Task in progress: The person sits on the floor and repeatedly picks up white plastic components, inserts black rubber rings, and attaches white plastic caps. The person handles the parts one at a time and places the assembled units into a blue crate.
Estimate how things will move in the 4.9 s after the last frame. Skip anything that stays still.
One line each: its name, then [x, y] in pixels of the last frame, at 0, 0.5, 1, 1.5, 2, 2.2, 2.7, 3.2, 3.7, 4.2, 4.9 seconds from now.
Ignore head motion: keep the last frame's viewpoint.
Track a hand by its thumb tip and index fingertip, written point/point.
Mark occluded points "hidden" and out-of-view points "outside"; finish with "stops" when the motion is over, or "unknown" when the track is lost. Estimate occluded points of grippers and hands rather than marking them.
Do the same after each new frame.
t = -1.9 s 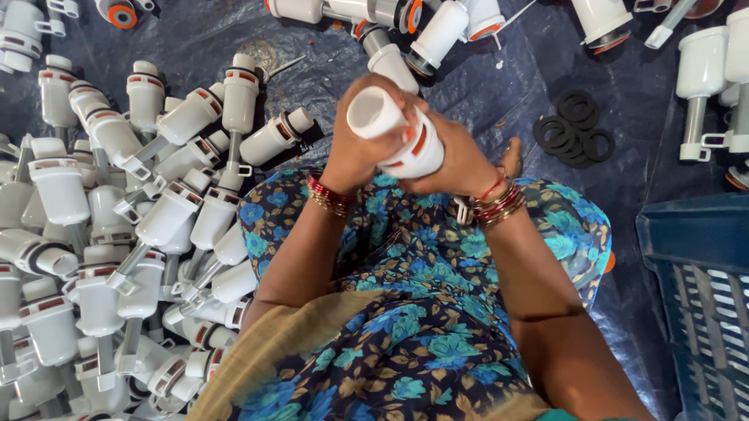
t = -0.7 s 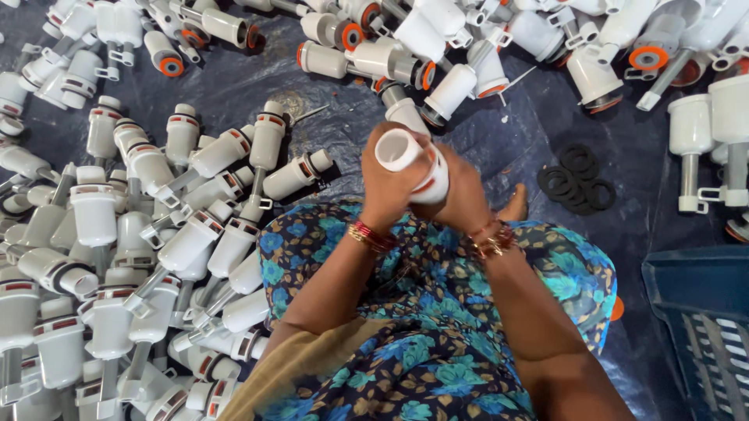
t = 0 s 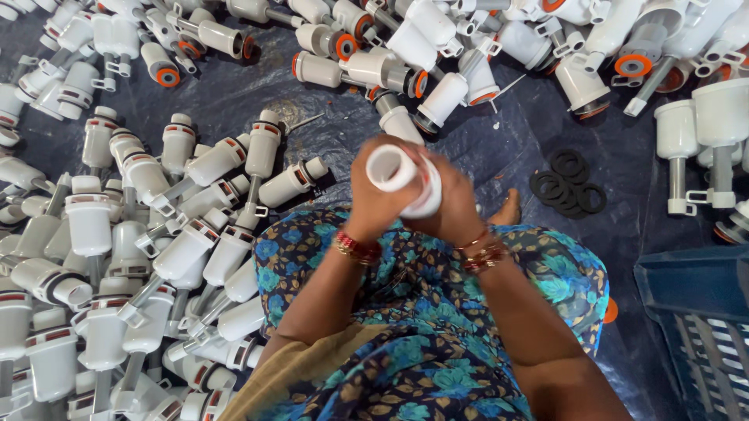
black rubber ring: hidden hidden hidden hidden hidden hidden hidden hidden hidden [567, 161] [411, 164]
left hand: [422, 182]/[411, 161] [427, 161]/[405, 141] [427, 194]/[416, 171] [424, 158]/[400, 142] [423, 174]/[406, 156] [423, 188]/[408, 167] [419, 202]/[412, 178] [425, 187]/[413, 164] [422, 179]/[409, 157] [421, 180]/[408, 158] [405, 172]/[415, 158]
right hand: [395, 217]/[413, 156] [395, 193]/[420, 152] [396, 220]/[409, 167] [392, 195]/[419, 152] [391, 196]/[421, 158] [389, 198]/[416, 164] [395, 223]/[403, 165] [539, 162]/[567, 149] [553, 192]/[574, 183] [571, 172]/[577, 171] [425, 171]/[413, 158]

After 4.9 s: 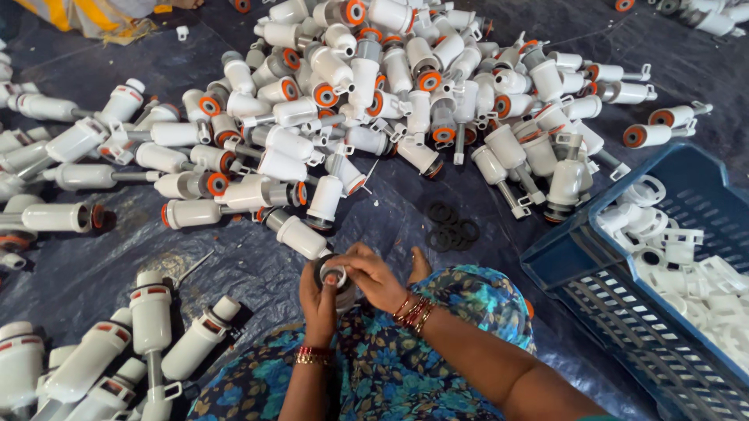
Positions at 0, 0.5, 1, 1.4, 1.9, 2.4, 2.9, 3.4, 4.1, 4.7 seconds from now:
white valve assembly with slotted cap: [336, 281] [328, 287] [330, 285] [328, 285] [328, 273] [333, 273] [328, 276] [329, 276] [280, 270] outside
black rubber ring: [329, 268] [325, 283] [327, 280] [327, 284] [328, 276] [331, 280] [328, 284] [330, 285] [281, 272] outside
left hand: [328, 277]/[328, 261] [304, 277]/[319, 264] [307, 275]/[313, 252] [321, 290]/[319, 262] [326, 281]/[322, 260] [346, 286]/[325, 261] [323, 290]/[319, 260] [316, 288]/[320, 261] [294, 279]/[261, 267] [280, 290]/[254, 277]
right hand: [343, 268]/[328, 262] [331, 302]/[326, 269] [334, 295]/[329, 258] [331, 300]/[327, 263] [336, 288]/[330, 255] [352, 280]/[335, 256] [348, 280]/[331, 259] [347, 280]/[333, 257] [349, 260]/[343, 244] [312, 270]/[322, 256]

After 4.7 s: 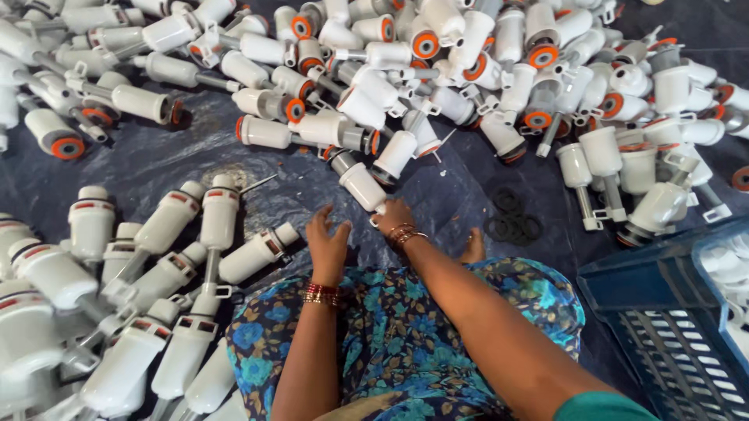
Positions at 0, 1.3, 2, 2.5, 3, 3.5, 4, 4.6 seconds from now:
white valve body with orange seal: [362, 185] [397, 231] [404, 223] [412, 222] [408, 223] [401, 222] [405, 222] [398, 218]
white slotted plastic cap: hidden hidden hidden hidden hidden hidden outside [414, 247]
left hand: [346, 225]/[326, 204] [377, 230]/[356, 228] [367, 221]/[374, 225] [392, 236]/[387, 228] [386, 234]/[385, 226] [382, 233]/[383, 223] [388, 234]/[390, 222] [387, 233]/[398, 224]
right hand: [371, 216]/[383, 206] [493, 209]/[502, 187] outside outside outside outside outside [398, 260]/[418, 228]

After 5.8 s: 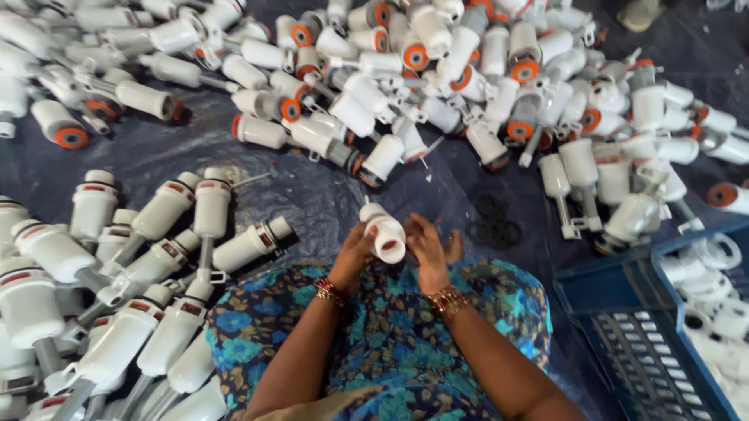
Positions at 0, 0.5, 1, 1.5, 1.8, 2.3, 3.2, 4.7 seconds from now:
white valve body with orange seal: [374, 219] [377, 212] [384, 214] [390, 212] [390, 214] [390, 211] [396, 212] [384, 215]
white slotted plastic cap: [387, 240] [394, 243] [396, 247] [395, 249] [396, 251] [396, 254] [393, 252] [388, 256]
left hand: [376, 230]/[383, 226] [384, 229]/[389, 222] [384, 234]/[392, 228] [387, 233]/[396, 227] [386, 235]/[393, 230] [390, 238]/[395, 228] [389, 238]/[388, 228] [383, 244]/[378, 234]
right hand: [409, 242]/[411, 219] [407, 232]/[402, 224] [408, 234]/[406, 226] [408, 237]/[406, 228] [407, 239]/[405, 229] [406, 237]/[405, 228] [401, 243]/[406, 229] [396, 246]/[398, 237]

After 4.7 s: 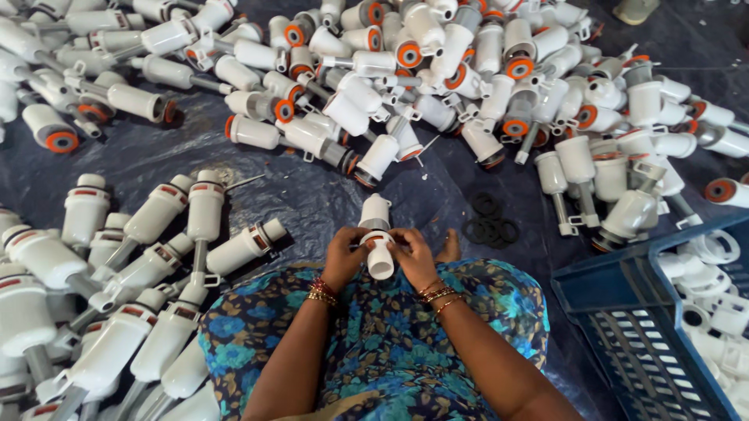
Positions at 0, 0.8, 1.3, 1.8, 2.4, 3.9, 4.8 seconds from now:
white slotted plastic cap: [379, 255] [379, 280] [374, 275] [378, 280] [379, 253] [376, 239] [381, 246]
left hand: [374, 243]/[369, 233] [375, 265]/[377, 256] [377, 264]/[370, 250] [379, 266]/[376, 253] [386, 265]/[374, 232] [382, 247]/[366, 222] [393, 260]/[372, 227]
right hand: [387, 245]/[389, 235] [378, 269]/[385, 256] [381, 266]/[385, 251] [377, 270]/[384, 256] [389, 250]/[392, 236] [390, 243]/[390, 230] [393, 241]/[395, 226]

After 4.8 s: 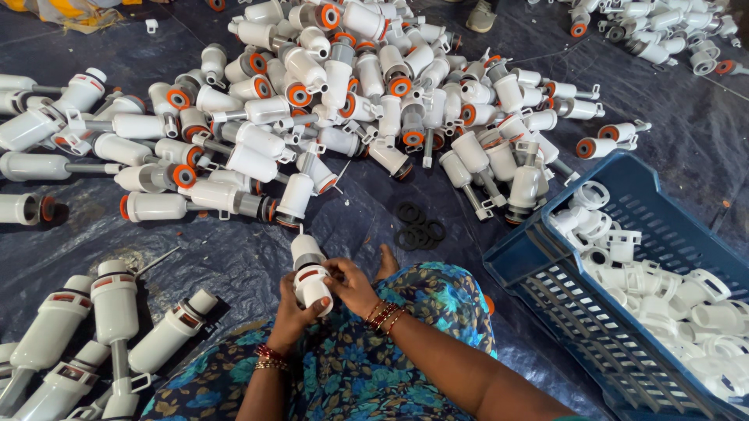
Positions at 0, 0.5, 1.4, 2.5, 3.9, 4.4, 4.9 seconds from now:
white valve body with orange seal: [307, 251] [307, 253] [305, 251] [303, 256] [299, 260] [294, 277] [284, 298]
white slotted plastic cap: [312, 289] [316, 294] [312, 287] [302, 284] [290, 292] [298, 298] [292, 312]
left hand: [327, 299]/[300, 273] [334, 310]/[305, 275] [325, 298]/[300, 272] [313, 290]/[288, 274] [302, 296]/[263, 287] [318, 304]/[280, 284] [298, 320]/[274, 293]
right hand: [323, 280]/[322, 264] [323, 284]/[321, 269] [326, 278]/[327, 260] [464, 322]/[456, 297] [571, 404]/[564, 392] outside [367, 304]/[364, 288]

